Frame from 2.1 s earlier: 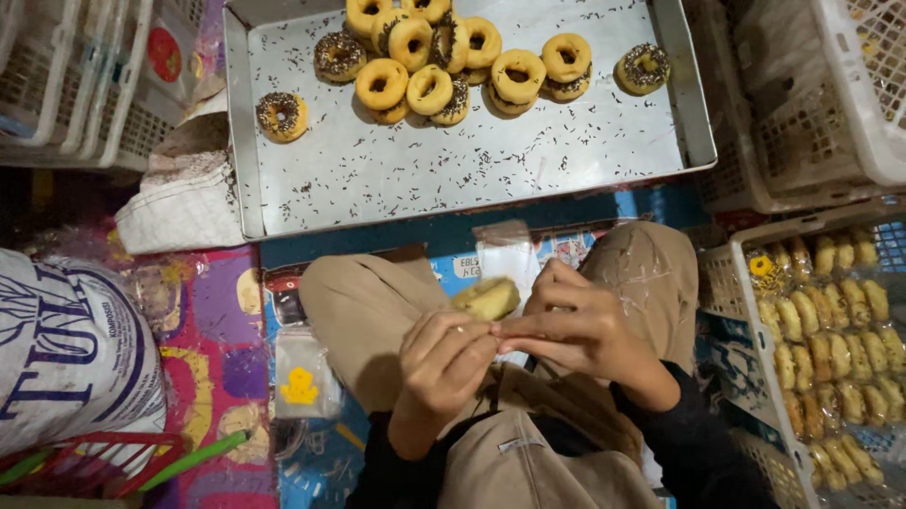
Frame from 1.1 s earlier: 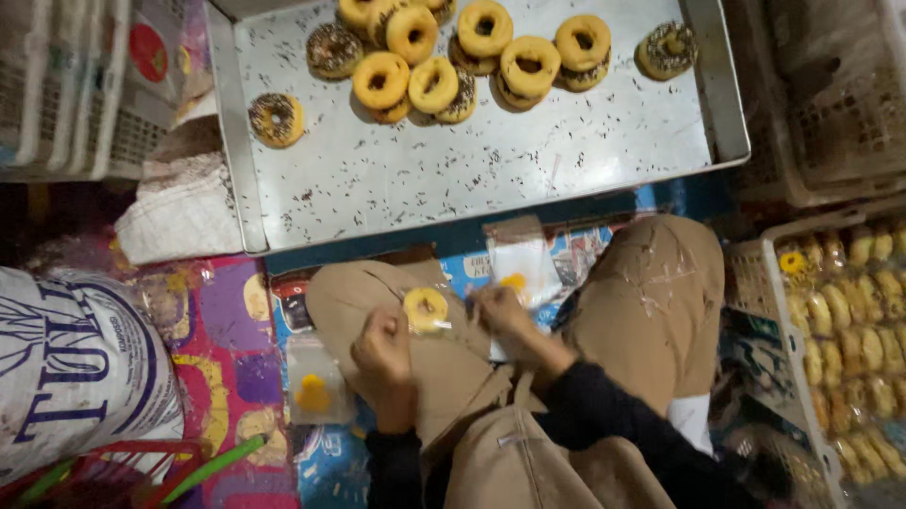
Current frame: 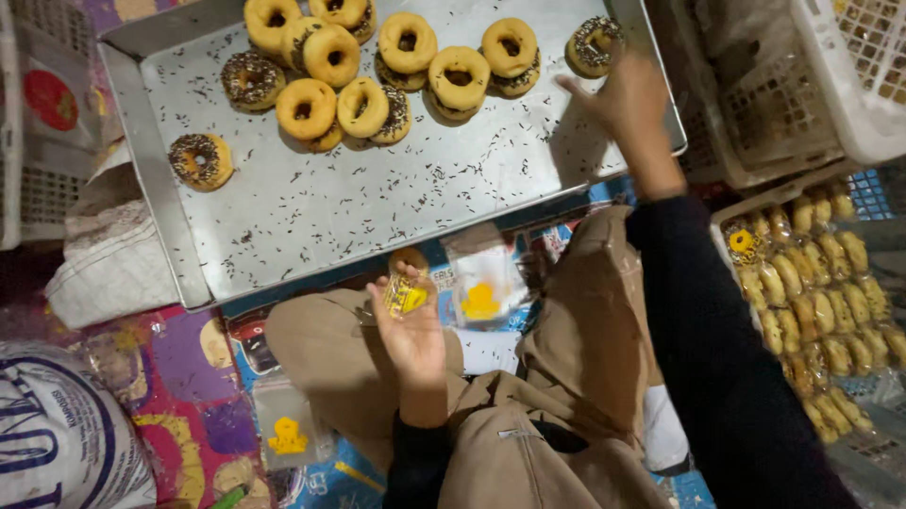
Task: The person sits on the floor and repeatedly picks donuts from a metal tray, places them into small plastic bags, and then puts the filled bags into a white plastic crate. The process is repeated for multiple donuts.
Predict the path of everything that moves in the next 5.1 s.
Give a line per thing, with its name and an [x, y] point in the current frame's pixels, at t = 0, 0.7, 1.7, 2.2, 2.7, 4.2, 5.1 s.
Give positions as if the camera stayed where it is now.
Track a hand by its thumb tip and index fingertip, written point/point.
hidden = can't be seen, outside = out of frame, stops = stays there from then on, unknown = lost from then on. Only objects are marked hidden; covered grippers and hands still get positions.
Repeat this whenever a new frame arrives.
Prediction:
chocolate sprinkle donut: [595, 47] [470, 321] [509, 423] [448, 395] [395, 329] [413, 277] [413, 277]
golden donut with chocolate topping: [510, 45] [510, 45] [510, 45] [510, 45] [510, 45] [510, 45] [416, 306]
clear plastic bag with yellow logo: [406, 294] [450, 311] [506, 421] [448, 387] [396, 330] [413, 279] [413, 279]
clear plastic bag with yellow logo: hidden hidden hidden hidden [483, 290] [350, 308] [395, 297]
left hand: [373, 290]/[387, 280] [424, 314]/[422, 270] [504, 441]/[503, 446] [401, 344]/[395, 342] [375, 330]/[370, 342] [302, 315]/[314, 287] [379, 309]/[366, 269]
right hand: [549, 114]/[588, 93] [486, 347]/[488, 300] [525, 427]/[525, 418] [474, 356]/[457, 308] [493, 287]/[506, 268] [526, 49]/[558, 7] [454, 355]/[450, 301]

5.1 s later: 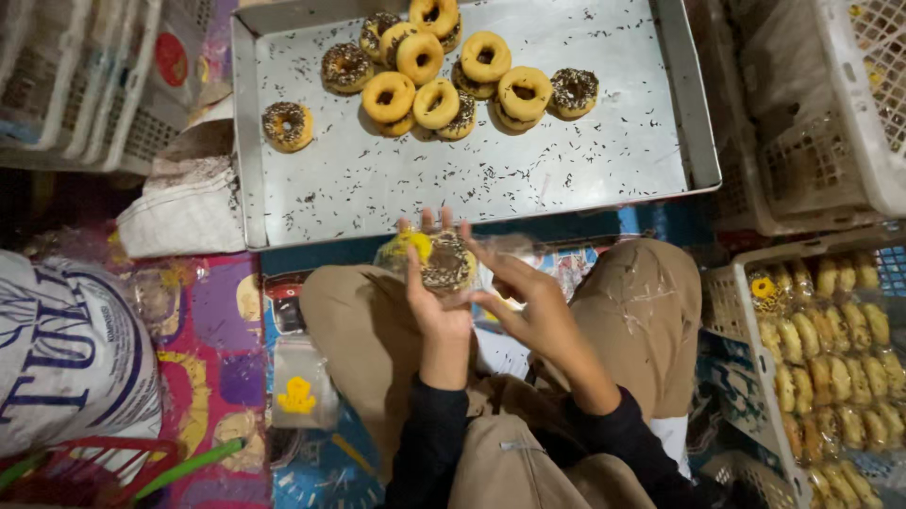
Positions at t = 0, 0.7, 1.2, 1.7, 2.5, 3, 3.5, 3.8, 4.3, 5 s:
golden donut with chocolate topping: [446, 264] [522, 328] [485, 326] [414, 307] [398, 321] [444, 248] [619, 312] [753, 370] outside hidden
clear plastic bag with yellow logo: [428, 257] [521, 327] [489, 330] [417, 304] [400, 328] [443, 250] [607, 312] [740, 370] outside hidden
left hand: [417, 253]/[410, 222] [509, 355]/[506, 349] [467, 343]/[467, 337] [381, 311]/[377, 313] [386, 318]/[378, 330] [445, 250]/[440, 262] [556, 305]/[548, 272] [570, 292]/[571, 273] [504, 287]/[509, 280] [426, 320]/[431, 314]
right hand: [475, 300]/[480, 253] [550, 330]/[540, 317] [531, 318]/[529, 298] [448, 289]/[447, 287] [428, 320]/[436, 332] [446, 250]/[472, 247] [621, 338]/[633, 296] outside [884, 427]/outside [741, 355]/[752, 349]

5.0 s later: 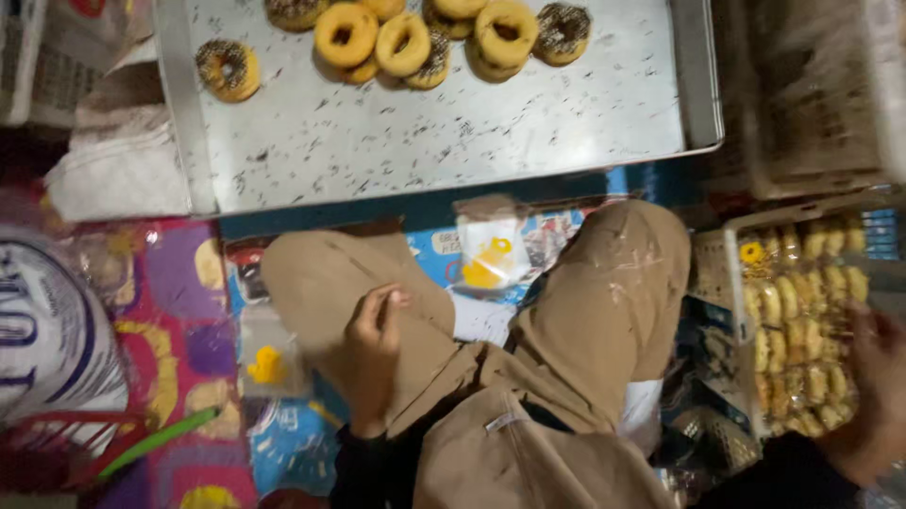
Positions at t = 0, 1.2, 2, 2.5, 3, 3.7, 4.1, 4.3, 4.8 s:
chocolate sprinkle donut: [561, 33] [561, 33] [445, 239] [456, 265] [470, 300] [364, 296] [409, 220] [416, 220] [416, 220]
clear plastic bag with yellow logo: [490, 252] [386, 223] [426, 238] [439, 303] [468, 313] [366, 301] [408, 223] [416, 220] [416, 220]
clear plastic bag with yellow logo: hidden hidden hidden hidden hidden [477, 249] [477, 249] [473, 247] [417, 228]
left hand: [396, 301]/[402, 292] [334, 213]/[353, 206] [373, 228]/[371, 180] [428, 287]/[411, 265] [459, 354]/[453, 344] [335, 298]/[330, 313] [393, 226]/[386, 232] [445, 222]/[428, 216] [372, 217]/[392, 204]
right hand: [729, 315]/[739, 307] [490, 193]/[510, 149] [454, 274]/[463, 222] [464, 324]/[452, 309] [504, 340]/[495, 328] [401, 281]/[399, 293] [483, 238]/[485, 223] [482, 249]/[482, 246] [447, 284]/[426, 242]

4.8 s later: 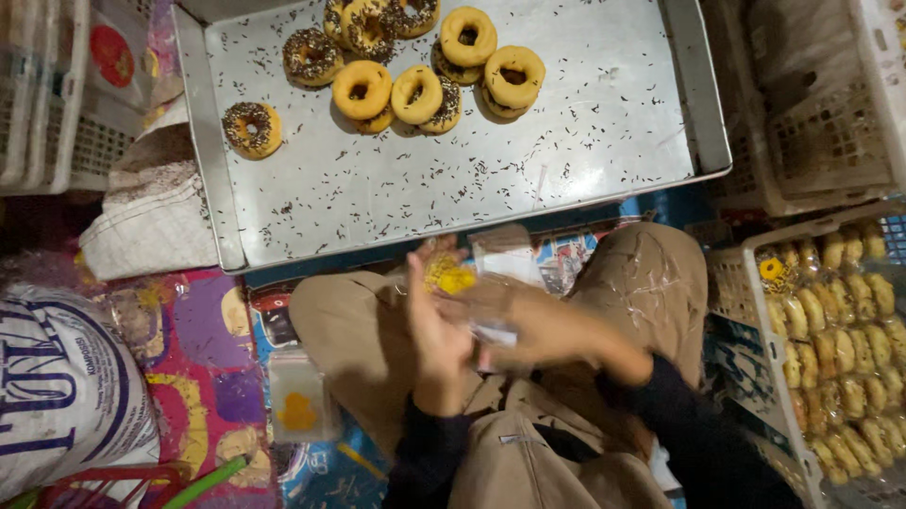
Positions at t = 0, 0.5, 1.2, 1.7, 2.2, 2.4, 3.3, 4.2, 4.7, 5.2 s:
golden donut with chocolate topping: [514, 76] [513, 149] [469, 325] [499, 376] [461, 431] [436, 353] [441, 262] stops
chocolate sprinkle donut: [505, 103] [505, 103] [505, 103] [505, 103] [505, 103] [505, 103] [505, 103] [483, 227] [458, 317] [545, 423]
clear plastic bag with yellow logo: [456, 280] [381, 272] [467, 333] [501, 392] [461, 428] [437, 346] [441, 262] stops
clear plastic bag with yellow logo: hidden hidden hidden hidden hidden hidden [512, 290] [373, 252] [448, 332] [546, 439]
left hand: [408, 267]/[426, 252] [338, 277]/[365, 255] [435, 332]/[416, 295] [515, 408]/[504, 415] [425, 351]/[421, 347] [405, 324]/[400, 325] [528, 292]/[523, 278] [338, 249]/[354, 230] [430, 311]/[398, 269] [527, 423]/[514, 428]
right hand: [486, 334]/[462, 290] [504, 178]/[532, 119] [506, 353]/[498, 339] [542, 418]/[535, 398] [567, 338]/[565, 312] [462, 332]/[466, 323] [521, 311]/[510, 293] [495, 246]/[507, 191] [490, 341]/[491, 317] [563, 444]/[548, 422]

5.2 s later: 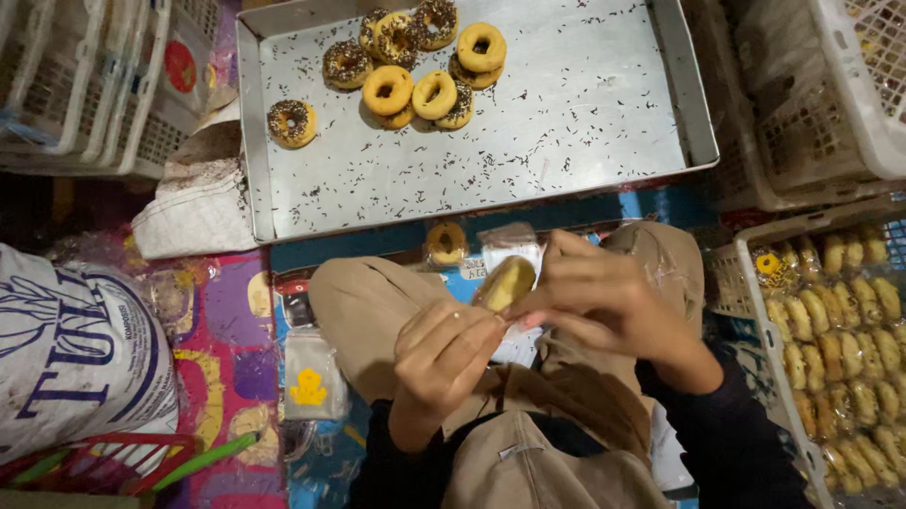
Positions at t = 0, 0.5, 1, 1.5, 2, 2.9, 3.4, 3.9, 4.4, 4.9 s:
chocolate sprinkle donut: [505, 284] [459, 333] [411, 323] [439, 242] hidden hidden hidden [439, 240] stops
pale donut with chocolate topping: [435, 95] [435, 95] [435, 95] [435, 95] [435, 95] [437, 247] [391, 245] [514, 351] [474, 337] [402, 281]
clear plastic bag with yellow logo: [504, 290] [460, 329] [413, 326] [439, 246] hidden hidden hidden [439, 243] stops
clear plastic bag with yellow logo: hidden hidden [510, 278] [500, 273] [458, 222] [401, 242] [388, 248] [509, 345] [472, 331] [402, 285]
left hand: [500, 323]/[488, 321] [430, 280]/[432, 283] [387, 312]/[383, 325] [448, 253]/[428, 238] [438, 270]/[415, 226] [372, 244]/[398, 219] [399, 258]/[413, 210] [495, 322]/[479, 307] [438, 331]/[440, 327] [377, 297]/[373, 301]
right hand: [527, 327]/[514, 305] [583, 276]/[579, 245] [449, 311]/[450, 323] [500, 286]/[503, 276] [463, 296]/[461, 240] [448, 278]/[455, 220] [457, 277]/[463, 256] [512, 313]/[493, 291] [584, 253]/[580, 237] [439, 296]/[438, 304]

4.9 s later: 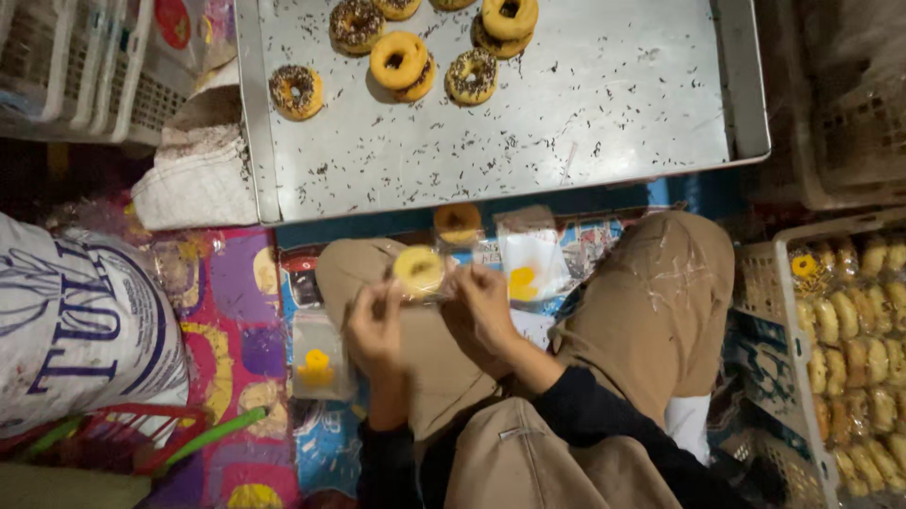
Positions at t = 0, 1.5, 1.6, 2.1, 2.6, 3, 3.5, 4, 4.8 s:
pale donut with chocolate topping: [419, 270] [457, 223] stops
chocolate sprinkle donut: [471, 78] [471, 78] [471, 78] [471, 78] [459, 82] [426, 217] [515, 340] [469, 318] [423, 295]
clear plastic bag with yellow logo: [420, 276] [457, 227] stops
clear plastic bag with yellow logo: [528, 262] [526, 274] [525, 288] [450, 211] [358, 180] [416, 216] [515, 327] [533, 344] [423, 300]
left hand: [393, 287]/[389, 290] [661, 328]/[627, 249] [636, 302]/[591, 222] [391, 223]/[398, 191] [314, 184]/[335, 163] [390, 210]/[385, 177] [482, 275]/[488, 264] [510, 348]/[509, 336] [399, 300]/[397, 310]
right hand: [455, 282]/[453, 290] [520, 270]/[530, 271] [532, 287]/[534, 286] [459, 262]/[453, 214] [449, 108]/[476, 74] [452, 247]/[445, 196] [521, 296]/[505, 269] [574, 288]/[580, 271] [481, 291]/[490, 299]

